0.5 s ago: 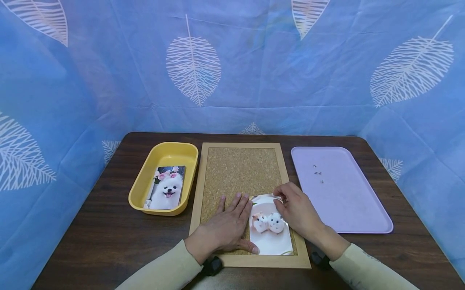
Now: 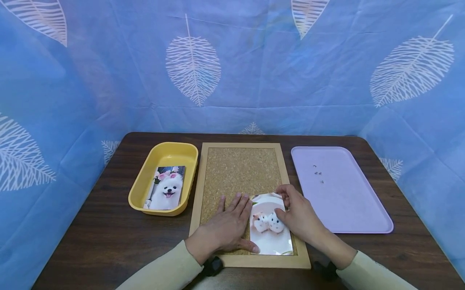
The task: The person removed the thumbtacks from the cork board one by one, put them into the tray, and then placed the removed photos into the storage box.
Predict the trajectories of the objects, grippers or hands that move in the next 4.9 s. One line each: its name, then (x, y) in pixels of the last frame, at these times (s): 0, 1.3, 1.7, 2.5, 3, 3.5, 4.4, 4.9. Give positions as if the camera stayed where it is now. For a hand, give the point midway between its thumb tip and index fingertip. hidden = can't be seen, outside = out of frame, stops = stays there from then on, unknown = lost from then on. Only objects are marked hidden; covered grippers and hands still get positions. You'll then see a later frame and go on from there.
photo of two hamsters: (270, 224) (271, 208) (266, 194) (235, 169) (224, 164) (204, 160) (173, 163) (170, 163)
right hand: (283, 199) (284, 186) (280, 172) (252, 147) (242, 143) (221, 139) (190, 142) (188, 144)

